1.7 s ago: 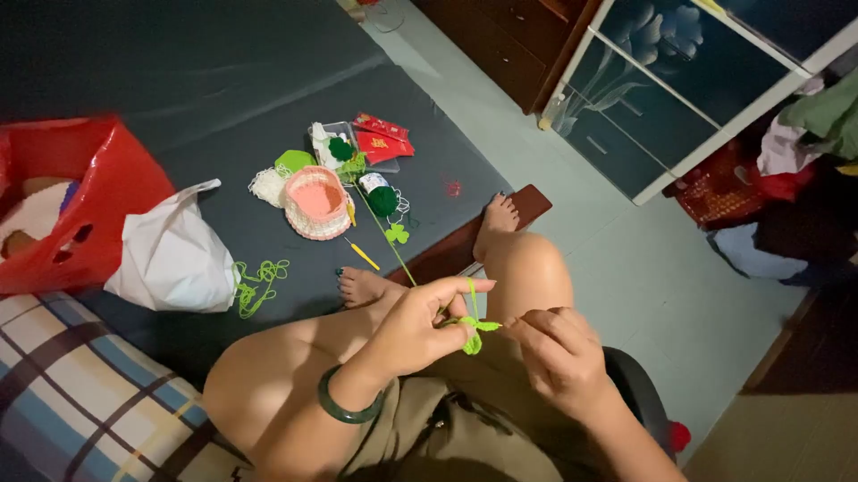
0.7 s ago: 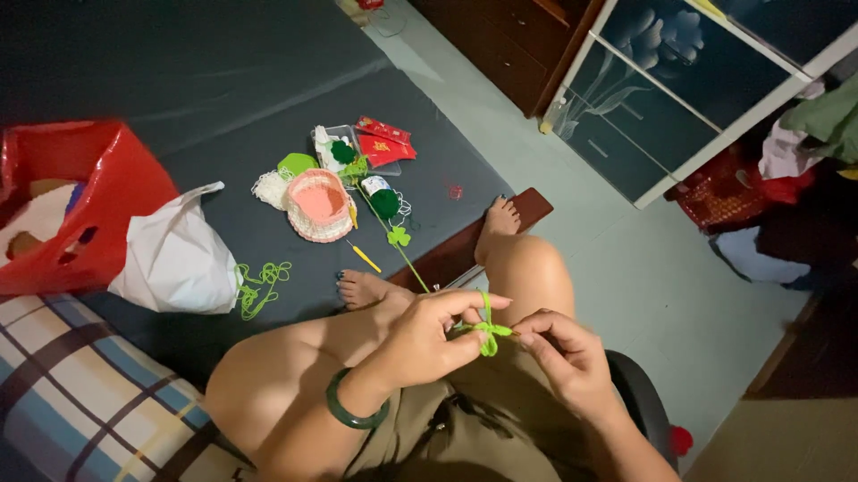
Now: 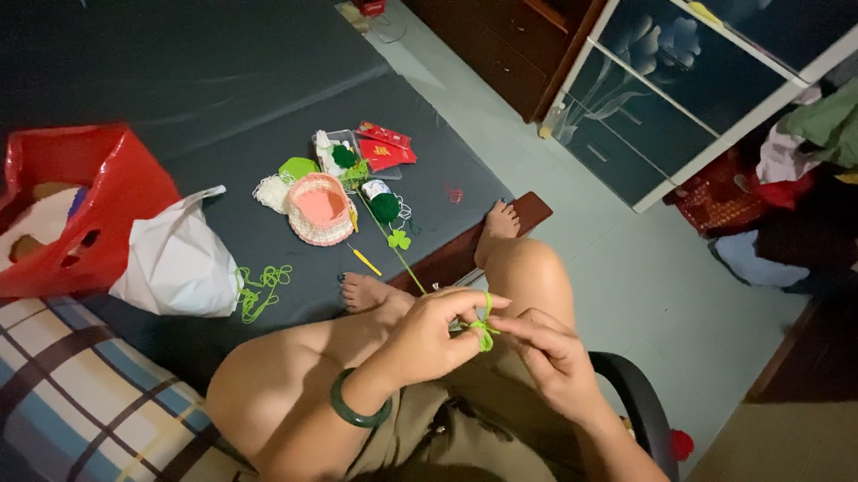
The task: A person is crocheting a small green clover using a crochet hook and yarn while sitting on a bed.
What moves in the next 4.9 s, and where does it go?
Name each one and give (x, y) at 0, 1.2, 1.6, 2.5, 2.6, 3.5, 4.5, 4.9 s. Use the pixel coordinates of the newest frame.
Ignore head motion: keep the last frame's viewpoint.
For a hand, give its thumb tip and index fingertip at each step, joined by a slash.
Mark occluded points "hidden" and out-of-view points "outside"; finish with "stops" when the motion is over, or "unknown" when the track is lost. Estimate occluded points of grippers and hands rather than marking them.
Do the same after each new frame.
light green crochet clover in progress: (483, 333) (486, 338) (479, 342) (490, 340) (490, 341) (496, 340) stops
thin metal crochet hook: (499, 331) (516, 324) (513, 332) (520, 332) (519, 332) (522, 330) (507, 328) (509, 330)
left hand: (474, 332)/(505, 304) (479, 329)/(497, 285) (472, 331)/(504, 297) (480, 333)/(508, 326) (482, 335)/(510, 326) (490, 333)/(514, 316) (496, 324)/(489, 338) (497, 326)/(502, 327)
right hand: (521, 340)/(492, 326) (541, 332)/(524, 325) (539, 340)/(521, 331) (533, 336)/(524, 337) (531, 337)/(522, 336) (533, 335)/(523, 335) (539, 341)/(514, 327) (543, 344)/(514, 327)

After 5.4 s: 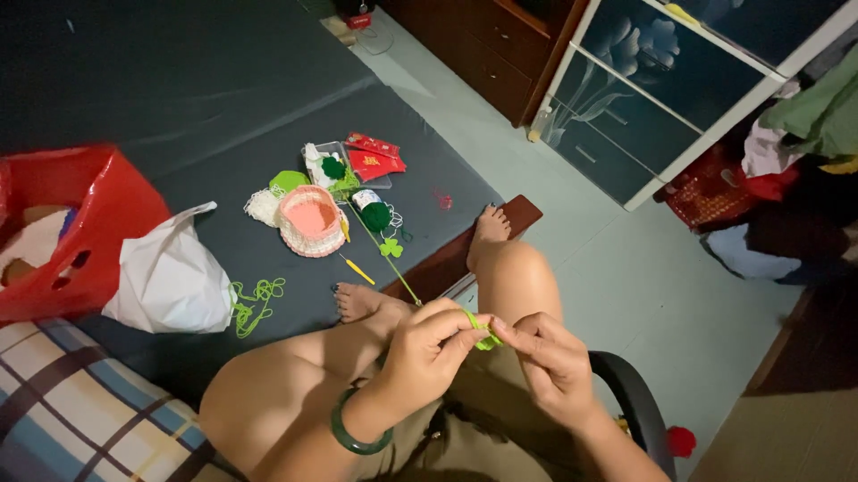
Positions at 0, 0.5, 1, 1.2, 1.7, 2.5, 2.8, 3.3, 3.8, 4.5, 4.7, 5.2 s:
light green crochet clover in progress: (487, 339) (479, 324) (478, 323) (478, 327) (484, 336) (482, 333) (477, 324) (475, 319) (479, 323) stops
left hand: (480, 328)/(489, 326) (485, 316)/(464, 343) (474, 313)/(478, 320) (473, 312)/(482, 313) (476, 320)/(480, 328) (476, 319)/(482, 323) (472, 319)/(481, 319) (472, 317)/(483, 306) (474, 317)/(485, 321) (464, 306)/(481, 294) (466, 308)/(484, 291) (469, 311)/(484, 306)
right hand: (521, 341)/(499, 326) (519, 341)/(496, 317) (509, 337)/(492, 310) (510, 337)/(491, 313) (522, 343)/(497, 322) (514, 339)/(494, 317) (512, 339)/(493, 316) (511, 337)/(491, 312) stops

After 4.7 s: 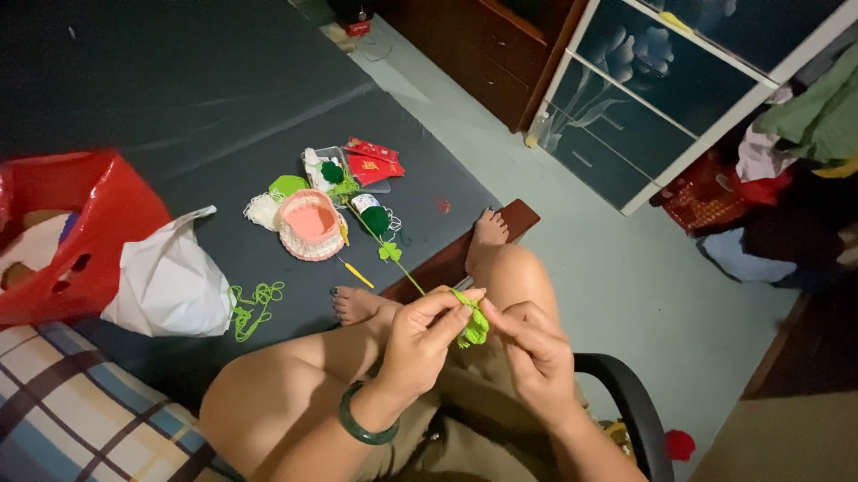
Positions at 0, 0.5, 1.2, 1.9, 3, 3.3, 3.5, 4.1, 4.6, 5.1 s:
light green crochet clover in progress: (473, 328) (478, 328) (483, 322) (474, 325) (474, 321) (475, 314) (475, 310) (478, 317) stops
left hand: (465, 308)/(483, 292) (468, 311)/(483, 306) (474, 317)/(484, 313) (463, 306)/(476, 304) (464, 316)/(476, 303) (464, 311)/(470, 317) (467, 310)/(474, 307) (468, 312)/(477, 290) (468, 310)/(471, 309) (464, 312)/(467, 315)

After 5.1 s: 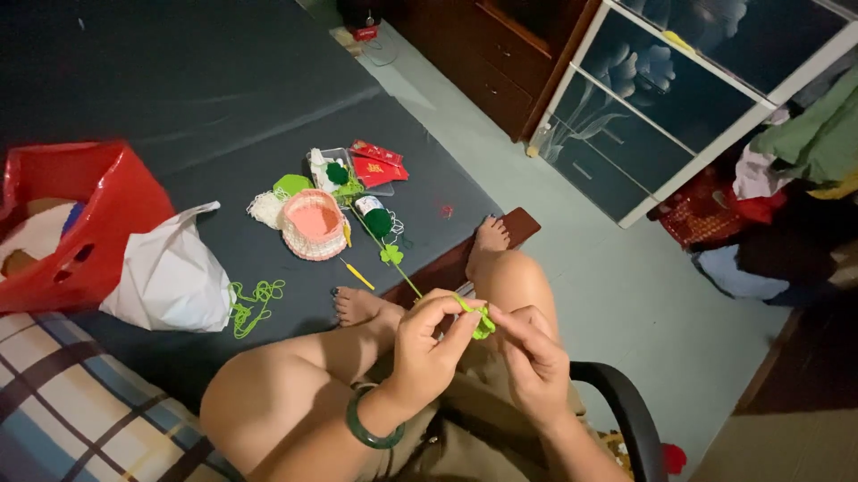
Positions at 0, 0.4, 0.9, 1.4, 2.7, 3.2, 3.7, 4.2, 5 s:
left hand: (472, 314)/(475, 317) (473, 317)/(485, 309) (471, 316)/(484, 303) (481, 317)/(492, 313) (472, 312)/(469, 315) (475, 317)/(480, 316) (473, 316)/(469, 328) (471, 321)/(466, 334) (473, 319)/(464, 335)
right hand: (503, 335)/(493, 313) (504, 338)/(494, 319) (506, 335)/(497, 314) (514, 320)/(507, 304) (503, 333)/(496, 307) (511, 333)/(504, 306) (504, 338)/(499, 310) (506, 341)/(493, 322) (515, 332)/(492, 320)

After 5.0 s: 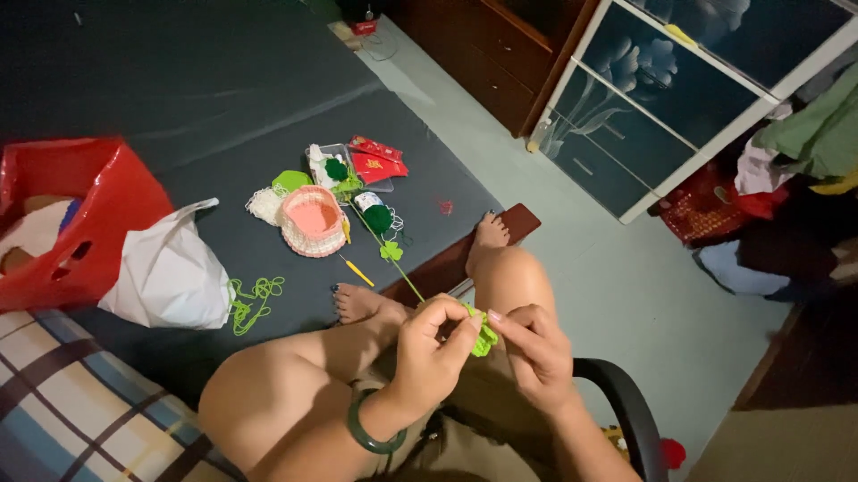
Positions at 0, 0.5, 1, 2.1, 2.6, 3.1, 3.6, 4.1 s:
light green crochet clover in progress: (484, 336) (486, 321) (484, 319) (490, 331) (490, 330) (486, 326) stops
thin metal crochet hook: (493, 325) hidden hidden (505, 321) (514, 317) (506, 320) stops
left hand: (474, 317)/(465, 334) (485, 323)/(482, 326) (484, 320)/(484, 325) (484, 324)/(484, 285) (484, 324)/(490, 300) (481, 315)/(485, 317) stops
right hand: (516, 330)/(493, 318) (521, 333)/(499, 317) (519, 334)/(501, 317) (511, 328)/(506, 306) (521, 325)/(519, 306) (511, 326)/(500, 311) (516, 332)/(499, 307) (517, 332)/(504, 313)

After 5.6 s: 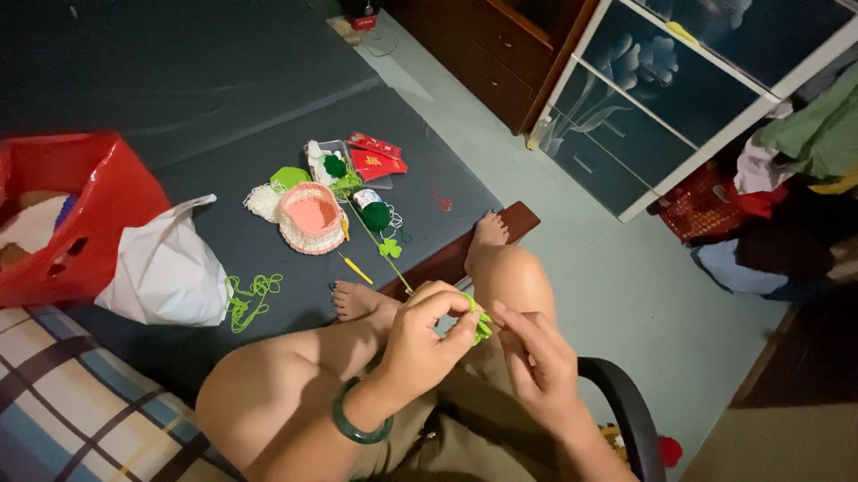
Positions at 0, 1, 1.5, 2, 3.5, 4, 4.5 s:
right hand: (511, 335)/(501, 307) (508, 340)/(488, 322) (515, 332)/(499, 307) (503, 329)/(496, 303) (508, 332)/(490, 313) (511, 335)/(500, 313) (511, 334)/(502, 311)

